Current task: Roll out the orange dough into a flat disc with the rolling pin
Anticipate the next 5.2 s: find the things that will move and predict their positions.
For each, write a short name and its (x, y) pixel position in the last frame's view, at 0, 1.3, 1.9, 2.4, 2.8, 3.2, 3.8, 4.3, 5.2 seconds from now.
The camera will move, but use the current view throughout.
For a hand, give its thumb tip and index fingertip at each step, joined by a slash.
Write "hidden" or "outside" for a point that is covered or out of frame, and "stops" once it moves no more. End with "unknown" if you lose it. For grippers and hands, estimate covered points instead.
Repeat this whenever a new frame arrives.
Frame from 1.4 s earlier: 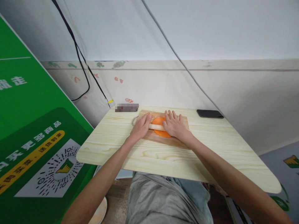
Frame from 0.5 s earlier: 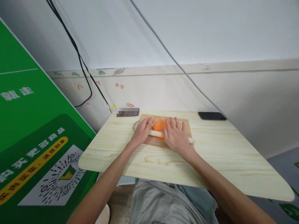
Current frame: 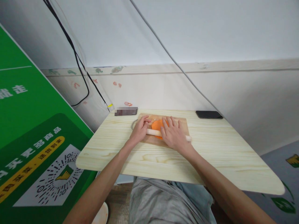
wooden rolling pin: (168, 135) (164, 130) (165, 131) (168, 139) (170, 136) (170, 137) (168, 131) stops
right hand: (162, 128)/(163, 118) (160, 119)/(163, 110) (160, 122)/(161, 113) (159, 133)/(160, 122) (161, 127)/(161, 118) (161, 129)/(163, 119) (161, 119)/(162, 112) (160, 120)/(161, 113) (160, 117)/(160, 111)

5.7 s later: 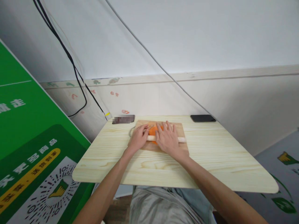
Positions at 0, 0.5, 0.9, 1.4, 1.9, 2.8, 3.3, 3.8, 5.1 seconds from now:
wooden rolling pin: (166, 139) (164, 132) (164, 132) (164, 121) (165, 120) (164, 120) (164, 120) (167, 117) (166, 118)
orange dough disc: (159, 136) (159, 136) (159, 136) (159, 136) (161, 136) (161, 135) (162, 133) (161, 129) (162, 132)
left hand: (147, 129)/(150, 126) (147, 127)/(150, 127) (149, 127)/(148, 125) (145, 126)/(146, 123) (154, 125)/(156, 125) (158, 129)/(156, 128) (158, 127)/(157, 125) (157, 125)/(156, 119) (155, 128)/(157, 124)
right hand: (157, 130)/(158, 122) (156, 119)/(155, 122) (163, 131)/(161, 129) (170, 125)/(170, 123) (171, 123)/(171, 121) (171, 123)/(170, 121) (171, 123)/(171, 121) (173, 122)/(173, 119) (172, 122)/(172, 119)

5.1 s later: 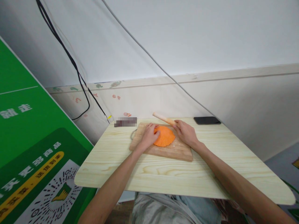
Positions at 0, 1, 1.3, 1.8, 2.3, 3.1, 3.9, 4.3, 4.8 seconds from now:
wooden rolling pin: (168, 121) (165, 132) (165, 135) (164, 132) (163, 127) (164, 134) (164, 127) stops
left hand: (157, 131)/(159, 127) (152, 127)/(155, 127) (152, 127)/(155, 128) (153, 125)/(154, 125) (151, 121)/(153, 122) (153, 127)/(156, 125) (151, 121)/(154, 119) stops
right hand: (174, 125)/(174, 122) (172, 127)/(172, 130) (173, 127)/(171, 129) (170, 125)/(169, 125) (171, 119)/(171, 121) (173, 127)/(172, 123) (172, 120)/(173, 121) (171, 119)/(171, 120) (170, 122)/(171, 122)

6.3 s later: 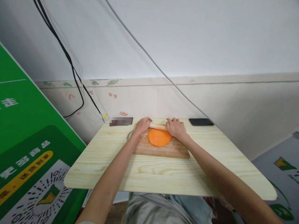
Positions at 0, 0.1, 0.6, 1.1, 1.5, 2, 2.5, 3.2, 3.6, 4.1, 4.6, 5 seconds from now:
right hand: (168, 123)/(168, 121) (168, 124)/(169, 122) (168, 123)/(168, 120) (169, 119)/(168, 118) (168, 119)/(168, 119) (169, 124)/(169, 124) (163, 134)/(169, 126) (167, 123)/(167, 124) (164, 131)/(168, 123) (167, 123)/(167, 123) (165, 131)/(167, 130) (168, 124)/(168, 124)

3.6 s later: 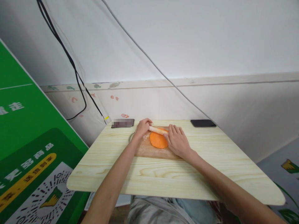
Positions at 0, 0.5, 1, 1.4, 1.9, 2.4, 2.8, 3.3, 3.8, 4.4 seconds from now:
right hand: (166, 133)/(169, 125) (169, 125)/(169, 125) (167, 133)/(169, 131) (169, 125)/(170, 126) (167, 132)/(170, 130) (170, 127)/(169, 127) (167, 134)/(169, 129) (171, 126)/(170, 128) (171, 133)/(171, 133) (170, 126)/(169, 129)

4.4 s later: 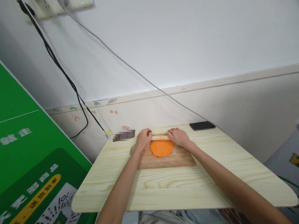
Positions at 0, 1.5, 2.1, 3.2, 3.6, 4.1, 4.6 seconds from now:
wooden rolling pin: (162, 138) (162, 143) (162, 144) (163, 142) (162, 144) (163, 140) (162, 143)
right hand: (169, 132)/(169, 135) (168, 138)/(169, 133) (168, 139)/(169, 136) (169, 138)/(170, 135) (167, 144)/(170, 137) (169, 133)/(168, 131) (169, 142)/(170, 134)

